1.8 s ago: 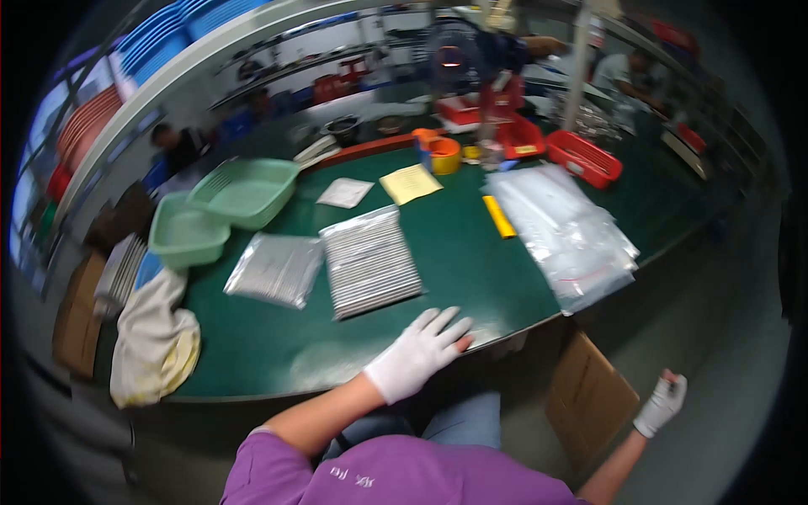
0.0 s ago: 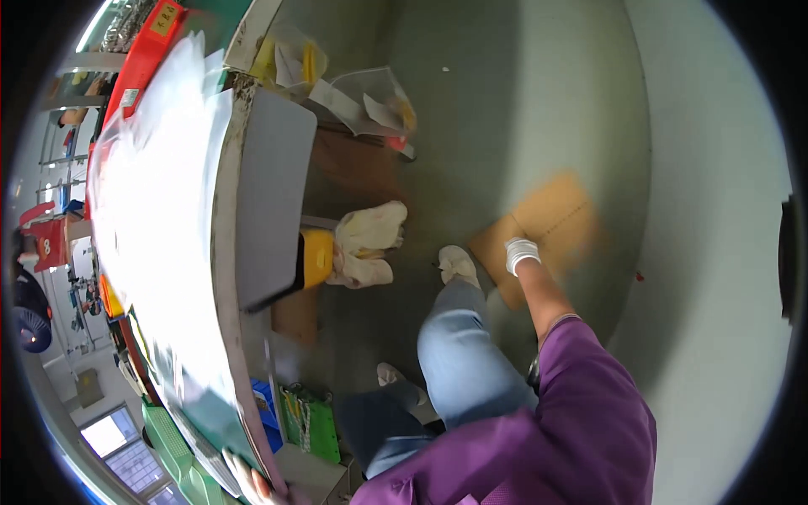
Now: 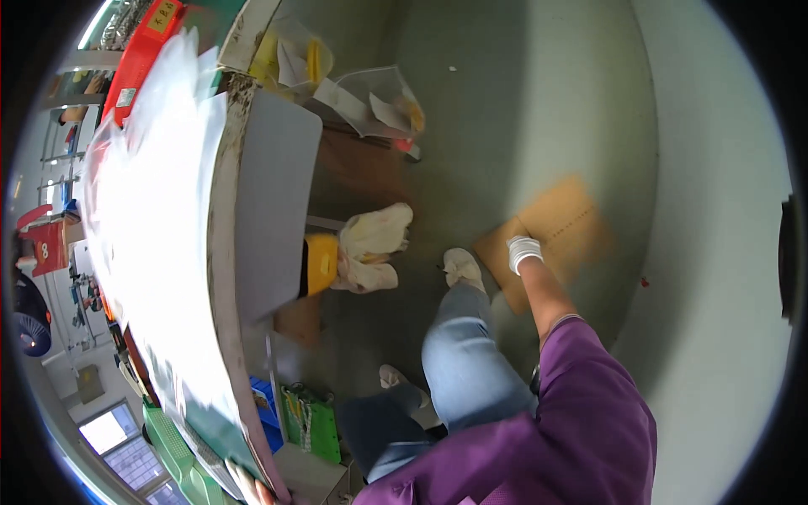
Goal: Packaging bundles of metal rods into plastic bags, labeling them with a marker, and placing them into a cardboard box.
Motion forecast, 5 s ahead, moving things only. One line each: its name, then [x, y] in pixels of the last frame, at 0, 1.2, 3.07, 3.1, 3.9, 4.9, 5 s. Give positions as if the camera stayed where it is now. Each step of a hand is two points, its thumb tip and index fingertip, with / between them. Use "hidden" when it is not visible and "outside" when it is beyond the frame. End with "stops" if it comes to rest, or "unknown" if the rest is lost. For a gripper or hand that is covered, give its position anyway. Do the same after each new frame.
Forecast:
brown cardboard box: [545, 240] [574, 282] outside outside outside outside outside
orange and blue tape dispenser: [110, 307] [110, 307] [110, 307] [110, 307] [115, 283] outside outside
left hand: [288, 492]/[261, 474] [289, 484]/[260, 464] outside outside outside outside outside
right hand: [517, 256]/[512, 249] [563, 267]/[559, 261] [114, 247]/[116, 228] [120, 231]/[124, 214] [132, 271]/[129, 252] [273, 503]/[257, 504] outside

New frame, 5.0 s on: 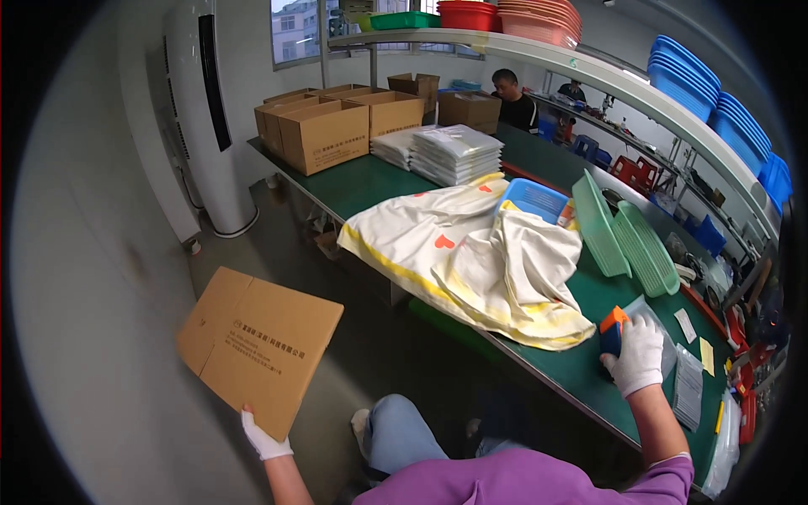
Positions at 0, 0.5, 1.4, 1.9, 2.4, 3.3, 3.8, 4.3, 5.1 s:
brown cardboard box: [259, 346] [243, 261] [382, 160] [413, 150] [423, 135] [385, 145] [392, 164] [379, 173] [384, 179]
white cloth with yellow trim and hearts: [473, 259] [471, 257] [523, 235] stops
left hand: [241, 402]/[245, 387] [247, 323]/[237, 314] [392, 191]/[389, 193] [432, 202]/[451, 148] [437, 183]/[434, 162] [372, 148]/[375, 162] [391, 197]/[419, 187] [370, 175]/[389, 183] [387, 164]/[399, 154]
right hand: [603, 354]/[618, 327] [368, 270]/[361, 254] [369, 163]/[388, 172] [433, 157]/[436, 176] [446, 161]/[442, 144] [377, 158]/[394, 167] [384, 150]/[383, 142] [393, 175]/[400, 154] [413, 19]/outside

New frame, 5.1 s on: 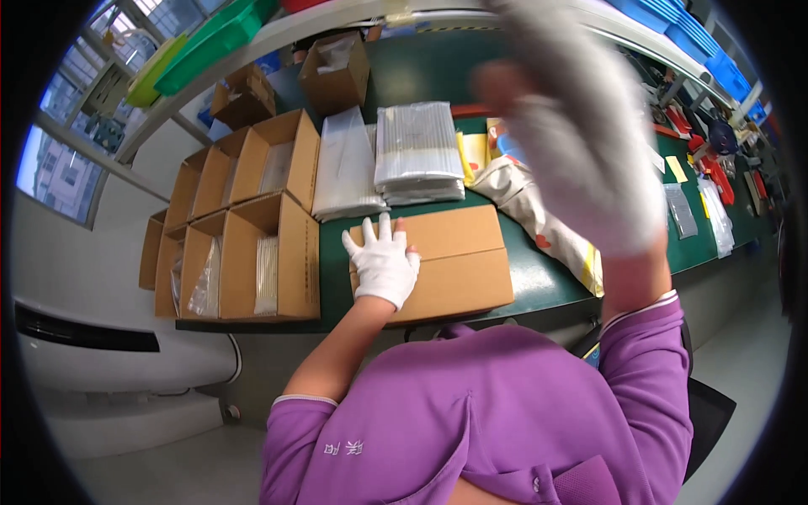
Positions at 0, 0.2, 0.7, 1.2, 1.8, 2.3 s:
brown cardboard box: [436, 263] [450, 264] [439, 269] [440, 267] [433, 270] [411, 276]
left hand: [419, 244]/[406, 216] [423, 251]/[408, 219] [350, 280]/[345, 261] [376, 257]/[356, 249] [357, 260]/[343, 257] [332, 270]/[332, 265]
right hand: [502, 125]/[474, 30] [463, 218]/[468, 174] [488, 222]/[487, 203] [501, 214]/[492, 198] [465, 234]/[463, 208] [641, 261]/[651, 255]

